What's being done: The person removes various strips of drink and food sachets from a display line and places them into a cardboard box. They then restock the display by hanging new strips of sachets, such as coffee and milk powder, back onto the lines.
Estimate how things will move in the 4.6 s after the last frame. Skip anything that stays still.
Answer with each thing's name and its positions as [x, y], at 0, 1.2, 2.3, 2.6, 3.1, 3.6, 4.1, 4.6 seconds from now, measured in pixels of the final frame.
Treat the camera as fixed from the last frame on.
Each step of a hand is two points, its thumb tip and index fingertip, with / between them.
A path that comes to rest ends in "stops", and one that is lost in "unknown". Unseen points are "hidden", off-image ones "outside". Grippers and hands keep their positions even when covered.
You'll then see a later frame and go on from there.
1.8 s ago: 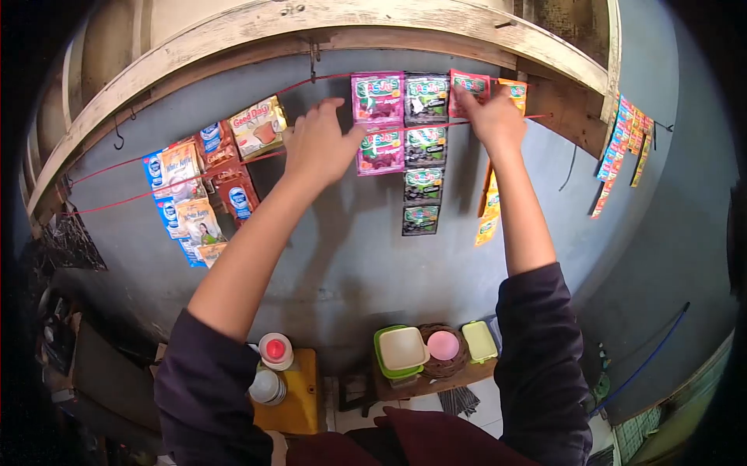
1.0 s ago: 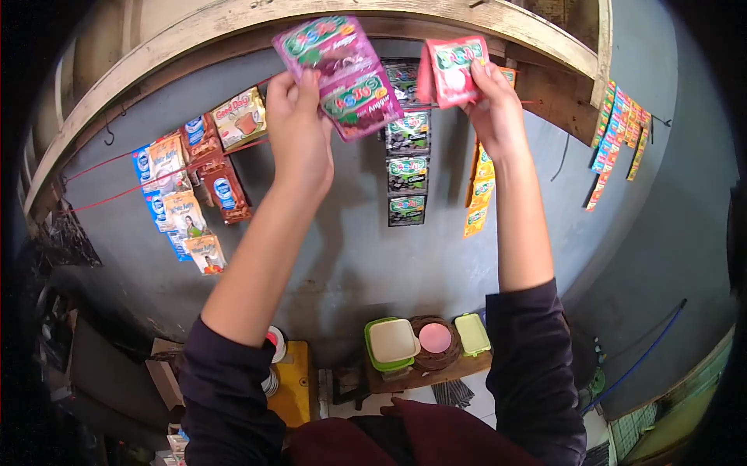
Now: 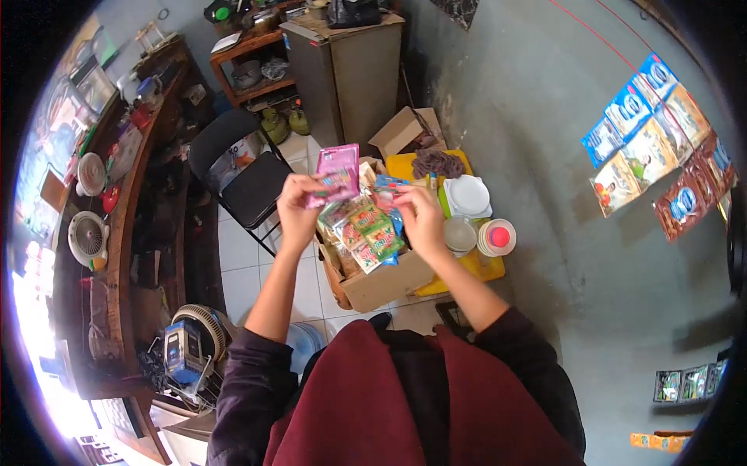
purple JasJus sachet strip: [336, 175] hidden hidden hidden hidden [352, 248] stops
pink JasJus sachet: [391, 196] hidden hidden hidden [378, 222] stops
yellow Good Day sachet: hidden hidden hidden [535, 283] [399, 306] [344, 310] [318, 312] [329, 312]
short brown Frisian Flag sachet pack: [714, 163] [714, 163] hidden [608, 158] [355, 232] [332, 310] [305, 343] [332, 348]
left hand: [328, 202]/[327, 190] [708, 159]/[703, 139] unknown

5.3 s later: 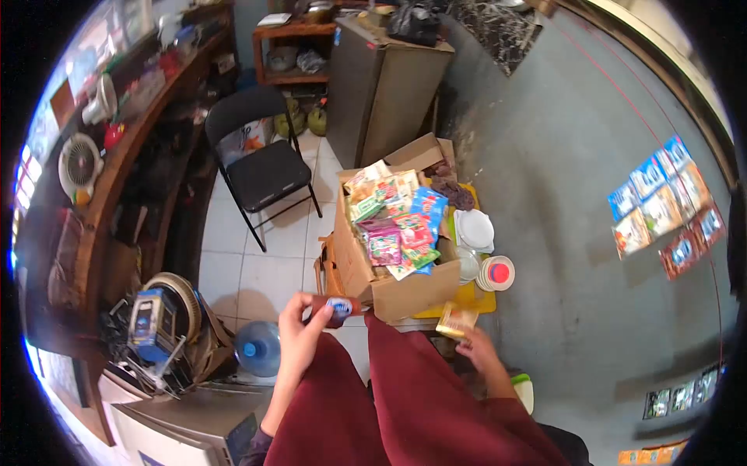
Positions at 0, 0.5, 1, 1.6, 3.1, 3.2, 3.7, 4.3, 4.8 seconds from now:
yellow Good Day sachet: [456, 322] [474, 222] hidden hidden hidden hidden hidden [481, 213] [481, 213]
short brown Frisian Flag sachet pack: [336, 309] [445, 202] [436, 202] hidden hidden hidden hidden [461, 202] [461, 202]
brown Frisian Flag sachet strip: [691, 242] [691, 242] [691, 242] [691, 242] [714, 222] [719, 218] hidden [665, 135] [431, 148]
long White Koffie sachet strip: [661, 212] [661, 212] [661, 212] [661, 212] [700, 187] [717, 195] hidden [627, 83] [435, 149]
left hand: [329, 310]/[321, 310] [395, 228]/[385, 210] [399, 255]/[394, 223] [663, 215]/[672, 195] unknown
right hand: [466, 328]/[461, 329] [435, 233]/[436, 229] [417, 245]/[424, 218] [717, 235]/[724, 246] unknown

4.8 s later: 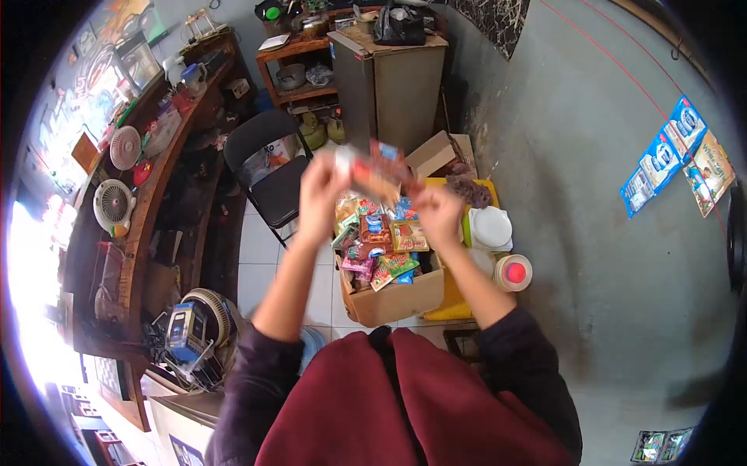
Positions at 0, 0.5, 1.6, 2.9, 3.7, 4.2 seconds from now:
brown Frisian Flag sachet strip: [392, 165] [393, 232] [394, 234] hidden hidden hidden
long White Koffie sachet strip: [364, 177] [364, 247] [360, 233] [375, 233] [409, 255] [409, 255]
left hand: [352, 176]/[352, 172] [364, 276]/[354, 259] [374, 259]/[357, 241] [363, 265]/[357, 254] [471, 225]/[480, 189] [687, 117]/[662, 93]
right hand: [421, 203]/[418, 207] [415, 276]/[414, 275] [411, 279]/[410, 276] [378, 225]/[380, 211] [693, 185]/[707, 183] [714, 182]/[724, 188]

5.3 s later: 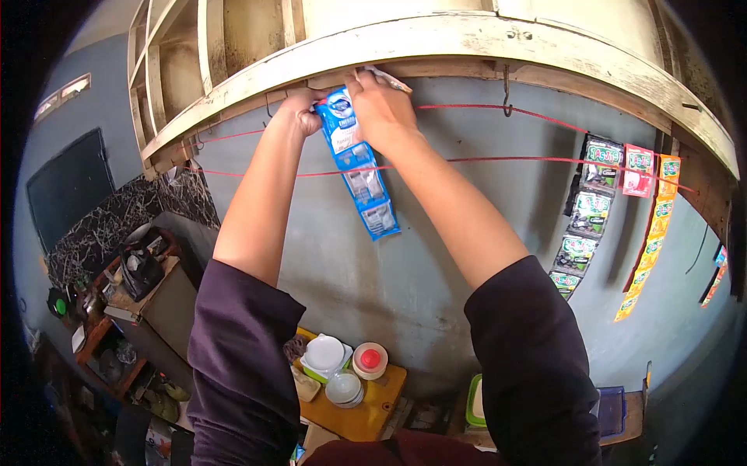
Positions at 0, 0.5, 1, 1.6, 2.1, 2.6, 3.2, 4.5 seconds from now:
short White Koffie sachet pack: [389, 80] [351, 125] [386, 141] [326, 187] [212, 373] [256, 431] [258, 435] hidden
blue Frisian Flag sachet strip: [358, 163] [332, 180] [372, 189] [273, 336] [184, 398] [239, 445] stops
left hand: [329, 91]/[336, 92] [310, 91]/[324, 94] [366, 216]/[361, 206] [261, 341]/[258, 331] [156, 378]/[156, 371] outside outside/[230, 459] [595, 170]/[561, 148]
right hand: [366, 122]/[359, 80] [349, 117]/[357, 97] [359, 94]/[373, 84] [332, 210]/[334, 204] [221, 381]/[216, 358] [265, 434]/[258, 429] [269, 442]/[254, 430] [643, 166]/[659, 162]

